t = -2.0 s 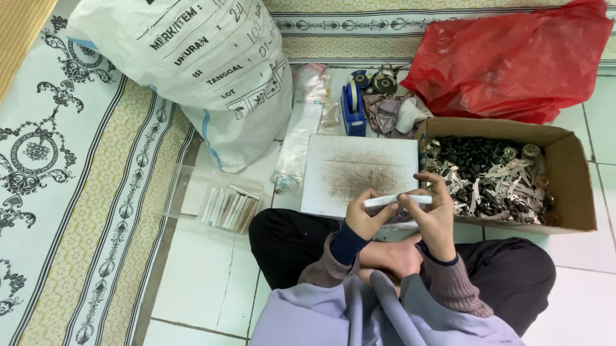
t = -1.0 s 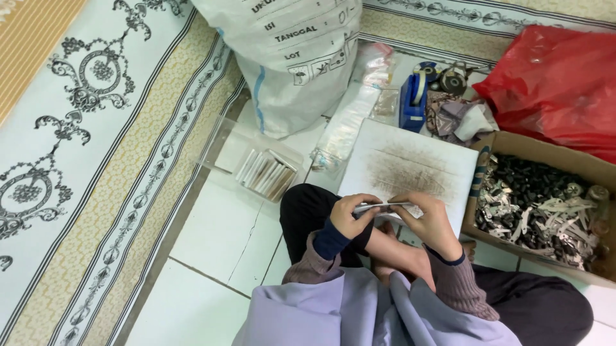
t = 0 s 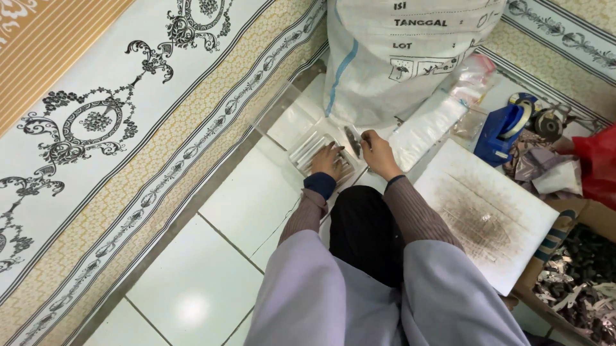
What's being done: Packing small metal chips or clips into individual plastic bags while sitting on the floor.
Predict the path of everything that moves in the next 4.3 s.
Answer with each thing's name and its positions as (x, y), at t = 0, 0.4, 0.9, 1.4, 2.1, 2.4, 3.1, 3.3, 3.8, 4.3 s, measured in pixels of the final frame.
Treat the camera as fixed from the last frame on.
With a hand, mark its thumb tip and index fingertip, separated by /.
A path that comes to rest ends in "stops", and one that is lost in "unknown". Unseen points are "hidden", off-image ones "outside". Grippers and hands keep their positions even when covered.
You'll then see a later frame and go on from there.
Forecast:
flat white plastic-wrapped packet: (352, 141) (350, 150) (346, 150) (344, 151) (347, 155) (343, 153) (334, 151) stops
left hand: (340, 160)/(343, 146) (342, 158)/(347, 146) (343, 156)/(343, 153) (343, 154)/(344, 151) (344, 153)/(342, 146) (346, 158)/(347, 155) (536, 272)/(543, 265) (544, 290)/(550, 279) (510, 284)/(513, 270) (510, 286)/(512, 268)
right hand: (363, 142)/(363, 137) (357, 151)/(358, 146) (353, 158)/(350, 152) (347, 161)/(348, 149) (356, 159)/(353, 149) (410, 173)/(408, 164) (587, 317)/(589, 308) (594, 324)/(598, 320) (537, 313)/(533, 320) (565, 312)/(585, 318)

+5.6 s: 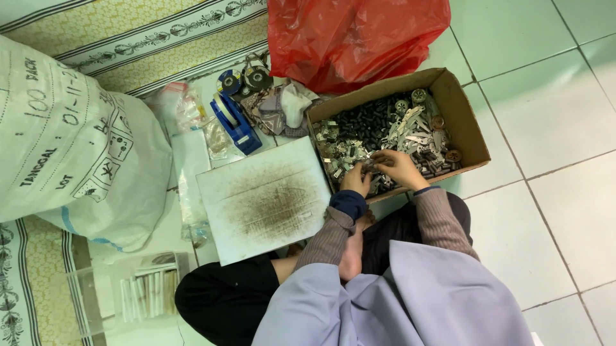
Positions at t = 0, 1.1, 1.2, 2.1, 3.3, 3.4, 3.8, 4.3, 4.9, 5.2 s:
round silver metal disc: (371, 165) (369, 170) (376, 166) (290, 202) (272, 201) stops
round silver metal disc: hidden hidden hidden hidden hidden hidden (368, 169) (359, 163) (288, 214) (287, 214)
left hand: (370, 174)/(365, 167) (371, 169)/(370, 166) (370, 170)/(370, 167) (286, 214)/(288, 207) (369, 172)/(367, 160) (365, 179)/(362, 167) (365, 174)/(362, 167) (355, 163)/(353, 160) (283, 221)/(289, 215) (316, 202)/(321, 194)
right hand: (377, 164)/(373, 155) (395, 163)/(397, 153) (387, 167)/(387, 160) (297, 211)/(293, 195) (379, 173)/(378, 161) (379, 174)/(378, 163) (373, 168)/(373, 164) (362, 166)/(360, 161) (301, 222)/(297, 222) (347, 186)/(342, 184)

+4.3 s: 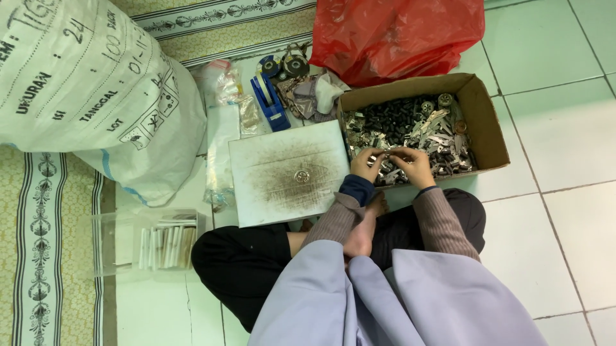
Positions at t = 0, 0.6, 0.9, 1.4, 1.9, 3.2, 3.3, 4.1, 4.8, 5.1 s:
round silver metal disc: (387, 154) (314, 193) stops
left hand: (384, 154)/(382, 151) (307, 200)/(314, 195) (342, 185)/(348, 178) (403, 181)/(389, 191) (408, 183)/(400, 179) (375, 168)/(360, 152) (376, 168)/(361, 153) (381, 163)/(370, 152) stops
right hand: (390, 157)/(389, 152) (326, 200)/(322, 199) (374, 172)/(370, 169) (422, 185)/(431, 187) (408, 185)/(421, 192) (448, 173)/(457, 172) (446, 171)/(454, 173) (440, 149)/(462, 114) (448, 139)/(450, 138) (465, 136)/(464, 139)

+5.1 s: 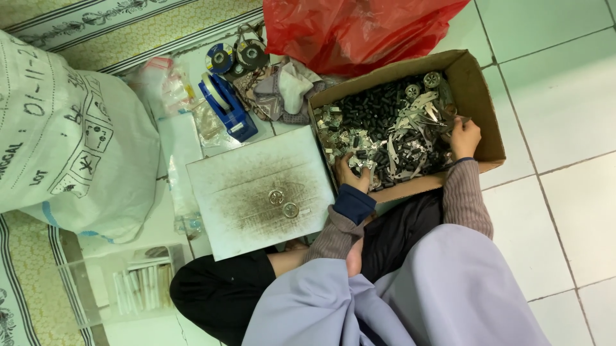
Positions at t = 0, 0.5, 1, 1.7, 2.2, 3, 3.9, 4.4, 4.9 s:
round silver metal disc: hidden (442, 126) (442, 122) (339, 196) (307, 207) (303, 191) stops
round silver metal disc: (412, 91) (412, 91) (412, 91) (412, 91) (412, 91) (412, 91) (431, 103) (442, 109) (398, 142)
left hand: (365, 165)/(352, 151) (367, 164)/(354, 150) (369, 164)/(356, 151) (333, 204)/(340, 200) (303, 216)/(306, 204) (347, 185)/(342, 171) (394, 149)/(395, 139) (397, 147)/(397, 136) (395, 149)/(395, 141)
right hand: (457, 118)/(456, 120) (432, 130)/(438, 121) (442, 128)/(445, 120) (352, 203)/(346, 202) (318, 221)/(312, 219) (370, 178)/(364, 165) (414, 100)/(427, 77) (440, 115)/(441, 105) (402, 145)/(404, 139)

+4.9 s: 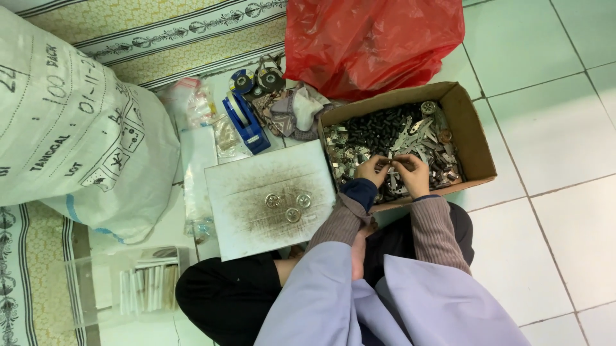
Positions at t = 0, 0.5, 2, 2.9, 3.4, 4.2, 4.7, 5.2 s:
round silver metal disc: (391, 161) (317, 209) (269, 215) stops
round silver metal disc: (427, 108) (427, 108) (427, 108) (427, 117) (391, 165) (373, 178) (297, 225) (300, 221)
left hand: (388, 167)/(388, 160) (313, 213)/(321, 208) (397, 178)/(396, 171) (399, 175)/(401, 170) (390, 172)/(388, 164) (365, 182)/(370, 177) (296, 229)/(299, 223) (294, 226)/(299, 214)
right hand: (394, 163)/(395, 158) (326, 208)/(322, 210) (432, 140)/(440, 131) (424, 122)/(422, 115) (397, 161)/(394, 159) (380, 180)/(377, 176) (306, 230)/(302, 231) (318, 219)/(306, 216)

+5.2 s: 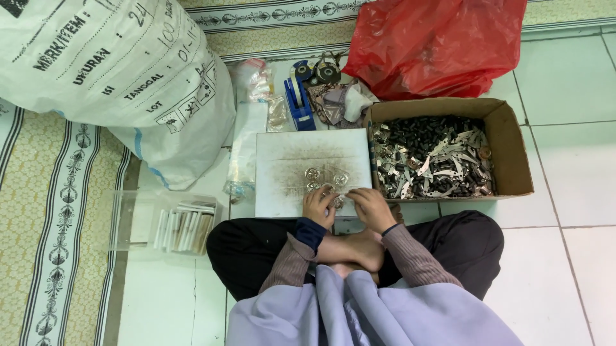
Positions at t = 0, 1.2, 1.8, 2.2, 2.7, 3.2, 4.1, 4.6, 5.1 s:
round dark metal disc: hidden (418, 150) (352, 183) (355, 191) stops
round brownish metal disc: (485, 153) (485, 153) (485, 153) (485, 153) (485, 153) (485, 153) (485, 153) (499, 149) (478, 158)
left hand: (332, 204)/(339, 193) (406, 160)/(412, 146) (335, 196)/(332, 183) (335, 195)/(328, 177) (332, 192)/(325, 174) (332, 192)/(324, 173) (454, 179)/(453, 171) (462, 189)/(460, 184) (456, 169)/(449, 160)
right hand: (356, 200)/(347, 194) (421, 151)/(420, 146) (351, 188)/(350, 178) (359, 182)/(355, 174) (338, 196)/(334, 180) (357, 181)/(350, 165) (480, 167)/(491, 162) (482, 162)/(500, 150) (475, 162)/(471, 161)

